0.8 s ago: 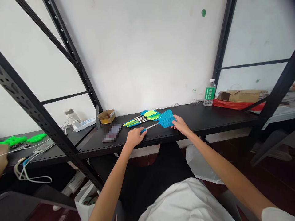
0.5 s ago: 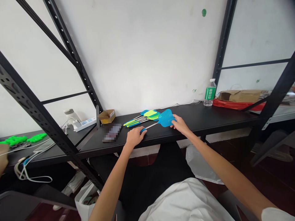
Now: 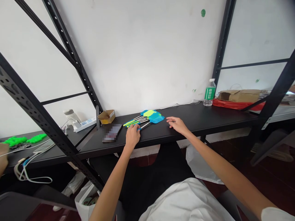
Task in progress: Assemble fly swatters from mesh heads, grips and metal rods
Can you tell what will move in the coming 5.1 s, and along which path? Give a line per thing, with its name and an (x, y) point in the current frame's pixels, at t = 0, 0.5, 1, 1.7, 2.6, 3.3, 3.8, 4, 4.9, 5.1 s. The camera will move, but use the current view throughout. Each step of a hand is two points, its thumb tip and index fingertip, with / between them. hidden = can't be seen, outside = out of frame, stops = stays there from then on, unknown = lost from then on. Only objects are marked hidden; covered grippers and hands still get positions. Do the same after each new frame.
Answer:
blue fly swatter: (153, 120) (154, 119) (154, 119) (154, 119) (158, 116) (171, 117) (169, 117) (168, 117) (179, 115) (176, 115)
bunch of colorful fly swatters: (143, 117) (143, 117) (143, 117) (144, 117) (148, 116) (159, 118) (157, 119) (155, 119) (149, 121) (150, 121)
left hand: (138, 130)/(140, 128) (139, 130)/(140, 129) (141, 130)/(141, 128) (137, 124)/(132, 120) (142, 126)/(135, 121) (167, 128)/(160, 125) (163, 129)/(160, 123) (160, 130)/(157, 124) (153, 131)/(147, 125) (153, 130)/(147, 124)
right hand: (170, 123)/(166, 119) (169, 123)/(166, 121) (169, 122)/(166, 122) (169, 123)/(166, 122) (169, 123)/(165, 122) (166, 125)/(162, 122) (163, 126)/(160, 122) (163, 126)/(160, 122) (172, 124)/(170, 118) (170, 125)/(167, 120)

